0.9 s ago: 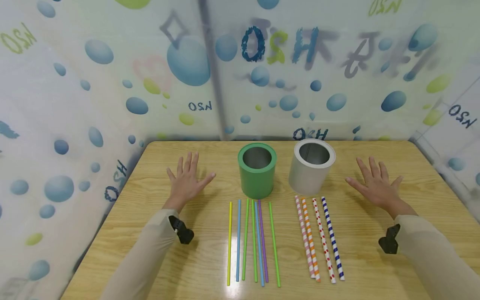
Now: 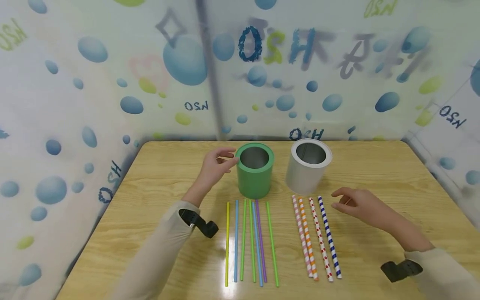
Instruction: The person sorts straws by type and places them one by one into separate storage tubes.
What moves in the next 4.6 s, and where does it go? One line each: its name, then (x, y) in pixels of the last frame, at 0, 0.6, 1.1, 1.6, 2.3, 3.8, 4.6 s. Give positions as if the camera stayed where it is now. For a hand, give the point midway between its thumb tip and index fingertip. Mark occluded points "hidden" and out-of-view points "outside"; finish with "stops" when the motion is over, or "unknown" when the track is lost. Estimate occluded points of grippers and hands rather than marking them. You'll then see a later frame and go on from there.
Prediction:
green plastic straw: (272, 242) (272, 242) (272, 243) (274, 243) (275, 244) (276, 172) (260, 127)
right hand: (327, 200) (274, 208) (263, 209) (262, 210) (263, 212) (273, 139) (255, 94)

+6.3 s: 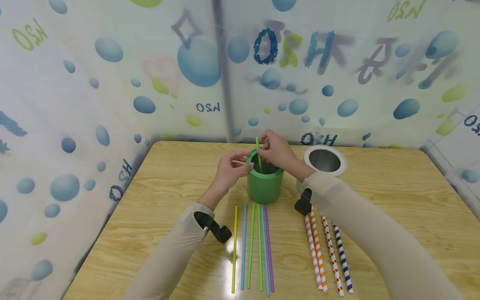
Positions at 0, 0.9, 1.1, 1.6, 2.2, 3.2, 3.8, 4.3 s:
right hand: (255, 146) (263, 148) (267, 157) (271, 186) (267, 211) (262, 212) (263, 211) (266, 213)

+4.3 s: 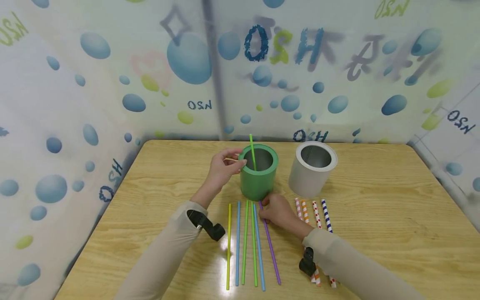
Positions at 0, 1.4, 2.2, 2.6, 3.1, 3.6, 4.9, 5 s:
purple plastic straw: (270, 242) (276, 226) (276, 181) (271, 156) (264, 132) (259, 136) (257, 163) (256, 163)
right hand: (259, 210) (266, 194) (269, 150) (266, 124) (258, 97) (252, 105) (250, 143) (250, 143)

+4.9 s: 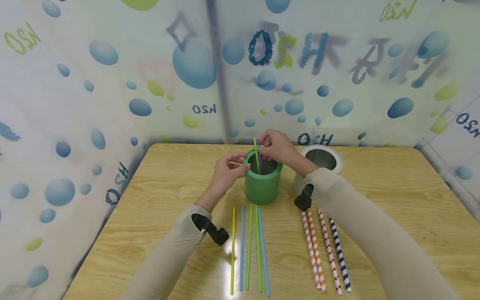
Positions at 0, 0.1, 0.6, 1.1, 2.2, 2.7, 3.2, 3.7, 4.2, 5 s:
right hand: (254, 146) (254, 147) (257, 147) (267, 156) (262, 209) (256, 217) (255, 217) (256, 216) (257, 217) (261, 220)

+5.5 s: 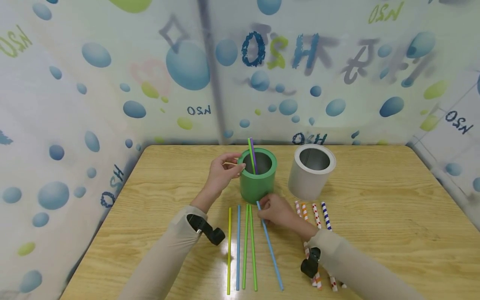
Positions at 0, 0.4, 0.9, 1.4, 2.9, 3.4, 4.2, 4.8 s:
blue plastic straw: (270, 245) (271, 236) (273, 215) (273, 179) (259, 158) (258, 167) stops
right hand: (256, 211) (260, 202) (268, 182) (272, 148) (254, 130) (252, 145) (252, 146) (257, 161)

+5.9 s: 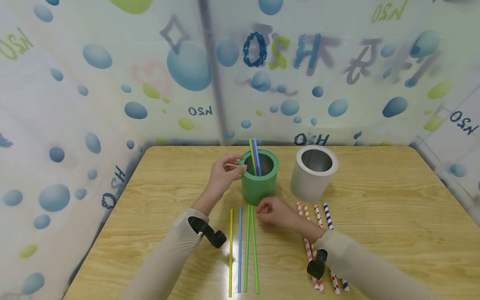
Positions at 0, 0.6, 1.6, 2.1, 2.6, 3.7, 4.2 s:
green plastic straw: (255, 249) (255, 249) (260, 250) (261, 250) (263, 250) (270, 219) (274, 189)
right hand: (255, 216) (249, 218) (249, 219) (253, 222) (250, 221) (261, 188) (269, 157)

